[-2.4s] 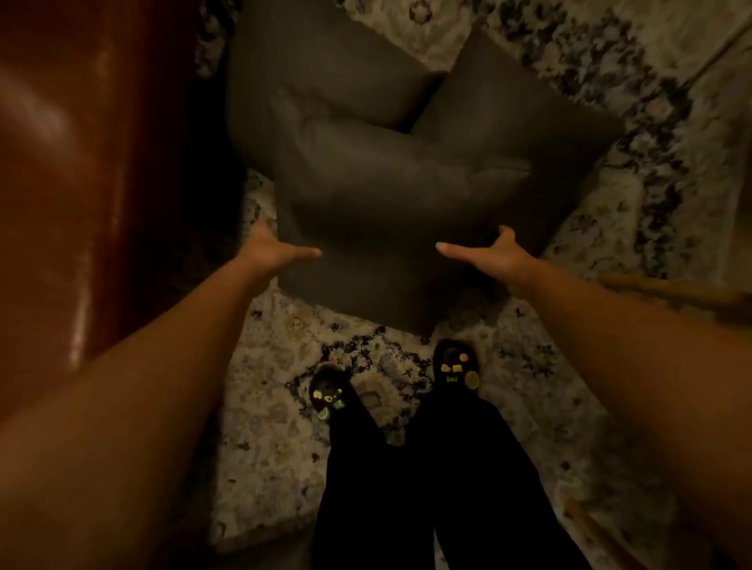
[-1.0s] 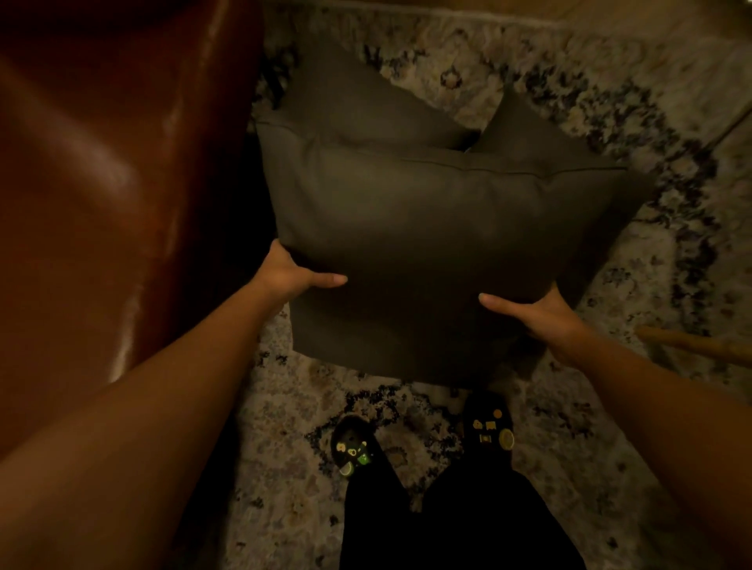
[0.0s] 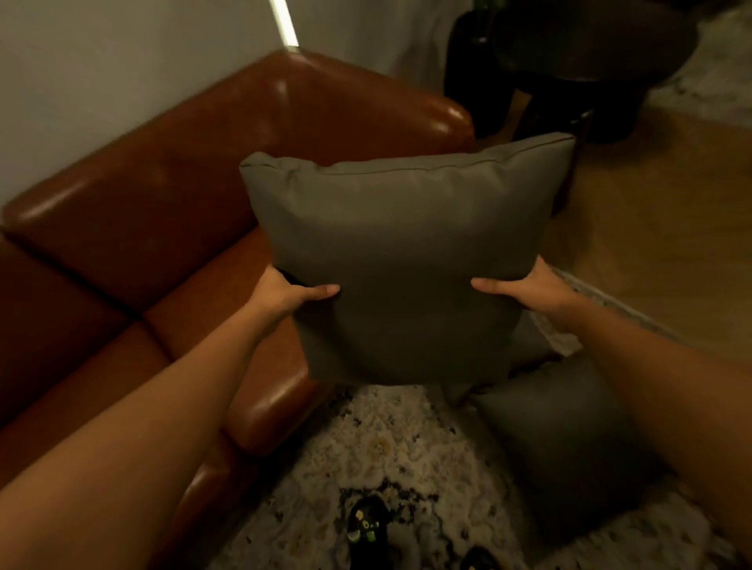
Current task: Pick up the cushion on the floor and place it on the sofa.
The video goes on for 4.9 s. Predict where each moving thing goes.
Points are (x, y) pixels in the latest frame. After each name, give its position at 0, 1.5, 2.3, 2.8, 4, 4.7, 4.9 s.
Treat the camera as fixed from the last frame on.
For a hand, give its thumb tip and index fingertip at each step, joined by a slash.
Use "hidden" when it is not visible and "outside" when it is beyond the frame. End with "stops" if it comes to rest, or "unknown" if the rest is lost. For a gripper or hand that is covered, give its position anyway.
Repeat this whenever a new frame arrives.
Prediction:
dark gray square cushion: (405, 268) (77, 301) (86, 270) (108, 279) (91, 288) stops
left hand: (335, 288)/(308, 253) outside outside (13, 289)/outside (68, 289)/(51, 292) (234, 276)/(245, 274) (321, 267)/(330, 266)
right hand: (471, 285)/(485, 249) (46, 251)/(98, 217) (63, 226)/(111, 201) (88, 246)/(131, 205) (149, 260)/(178, 250) (328, 309)/(349, 312) (403, 335)/(421, 341)

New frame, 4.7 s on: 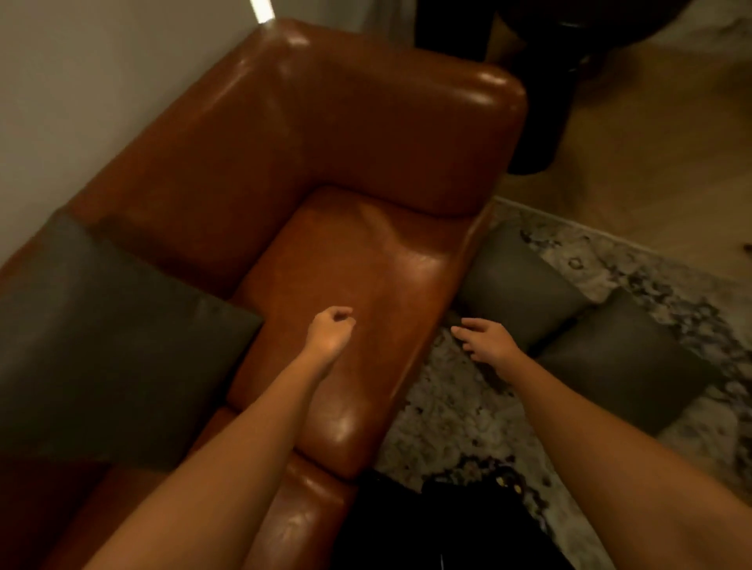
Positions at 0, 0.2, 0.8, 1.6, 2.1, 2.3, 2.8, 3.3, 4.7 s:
gray square cushion: (629, 358) (629, 358) (629, 358) (629, 358) (637, 368) (624, 370) (629, 370) (670, 372) (533, 221)
left hand: (351, 318)/(353, 311) (451, 290)/(452, 286) (676, 312)/(654, 300) (671, 326)/(638, 304) (638, 348)/(610, 330) (627, 341)/(585, 323) (634, 343)/(598, 332) (677, 342)/(635, 324) (506, 217)/(457, 216)
right hand: (450, 328)/(460, 324) (540, 340)/(545, 339) (739, 396)/(736, 405) (741, 368)/(731, 401) (684, 377)/(677, 406) (670, 380)/(676, 407) (676, 381)/(663, 390) (726, 387)/(715, 400) (629, 167)/(593, 175)

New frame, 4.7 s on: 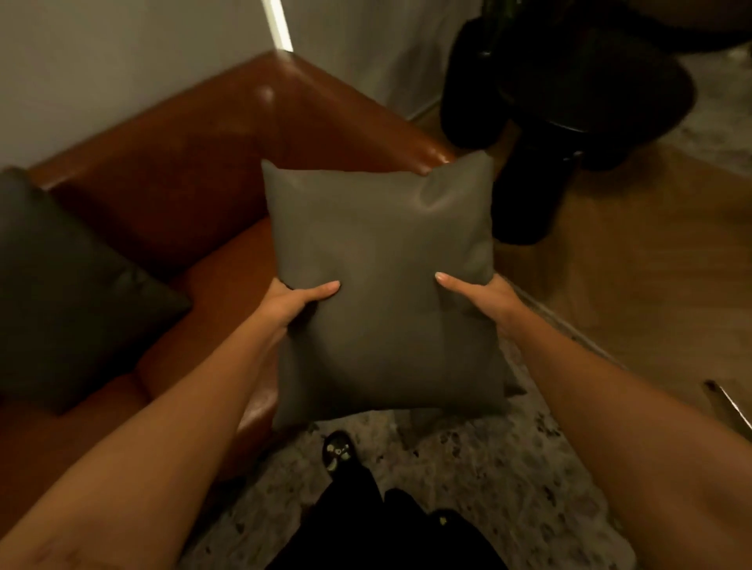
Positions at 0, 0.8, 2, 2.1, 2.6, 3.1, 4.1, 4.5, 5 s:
gray square cushion: (388, 294) (255, 254) (221, 234) (221, 234) (221, 231) (221, 239) (191, 238) stops
left hand: (338, 283)/(315, 270) (136, 226)/(130, 242) (141, 198)/(115, 215) (142, 199)/(113, 218) (138, 195)/(107, 196) (161, 211)/(109, 227) (356, 245)/(349, 248) (441, 300)/(429, 296) (467, 305)/(451, 291)
right hand: (437, 272)/(453, 268) (236, 189)/(272, 198) (197, 166)/(237, 167) (202, 172)/(240, 165) (195, 173)/(231, 152) (199, 183)/(245, 170) (401, 245)/(425, 257) (502, 317)/(512, 340) (501, 370)/(502, 397)

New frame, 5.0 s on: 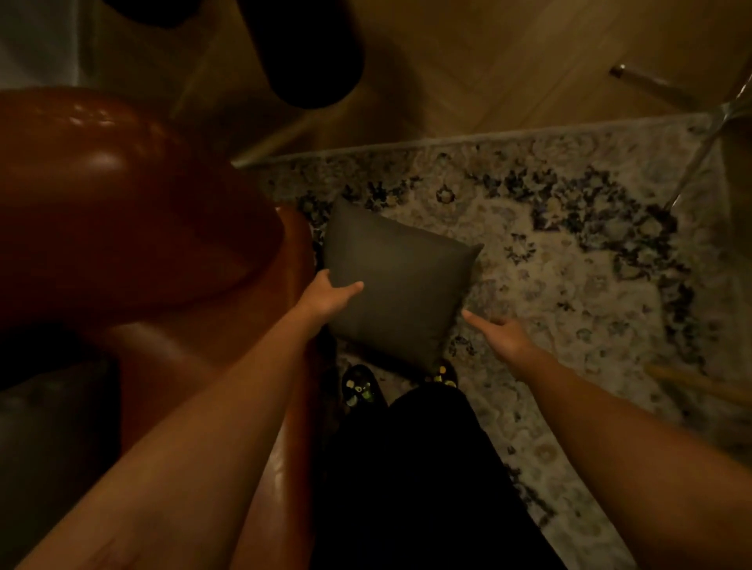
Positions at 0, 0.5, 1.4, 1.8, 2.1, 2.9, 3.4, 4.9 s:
gray rectangular cushion: (397, 286) (397, 286) (394, 284) (427, 273) (454, 252) (338, 206) (86, 413) outside
left hand: (362, 278)/(330, 268) (366, 267)/(344, 260) (357, 244)/(333, 247) (382, 236)/(352, 237) (399, 214)/(363, 213) (75, 207)/(118, 241) outside outside
right hand: (463, 308)/(484, 321) (434, 303)/(445, 307) (427, 279)/(444, 284) (461, 266)/(479, 270) (507, 246)/(522, 247) (489, 122)/(501, 103) outside outside

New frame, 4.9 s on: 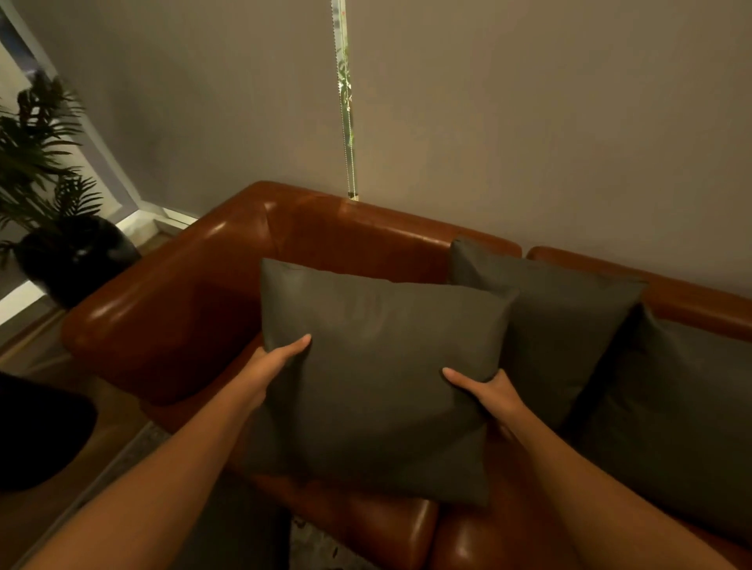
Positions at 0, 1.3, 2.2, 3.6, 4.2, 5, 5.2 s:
gray rectangular cushion: (376, 382) (394, 324) (386, 316) stops
gray zippered cushion: (235, 529) (235, 529) (235, 529) (235, 529) (235, 529) (201, 562) (205, 566)
left hand: (314, 339)/(302, 340) (318, 257)/(308, 270) (275, 316)/(263, 315) outside outside outside outside
right hand: (445, 370)/(467, 363) (391, 309)/(430, 309) (350, 313)/(360, 322) (98, 551)/(144, 508) (148, 545)/(180, 506) (166, 521)/(194, 480) (161, 504)/(196, 464)

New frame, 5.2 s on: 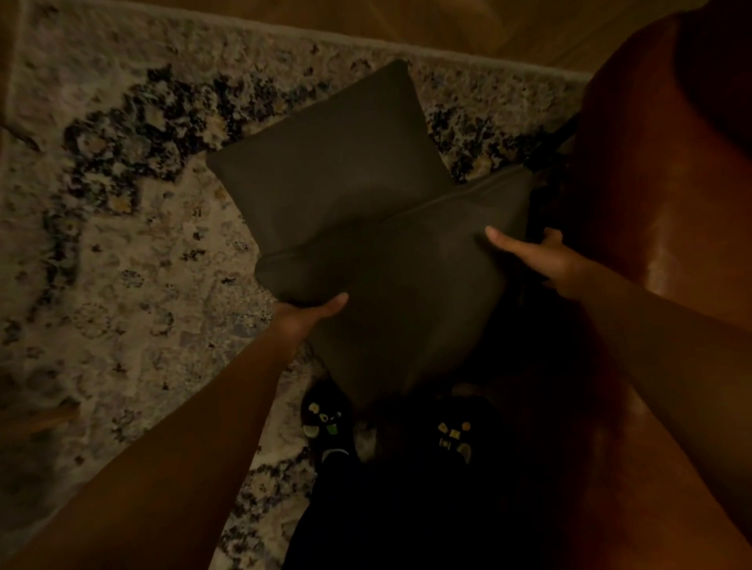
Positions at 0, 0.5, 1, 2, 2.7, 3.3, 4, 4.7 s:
gray zippered cushion: (402, 291) (399, 295) (350, 263) hidden hidden hidden hidden hidden
left hand: (348, 291)/(310, 289) (308, 274)/(292, 275) (242, 309)/(228, 311) unknown
right hand: (489, 225)/(546, 227) (465, 207)/(478, 217) (441, 170)/(453, 183) unknown

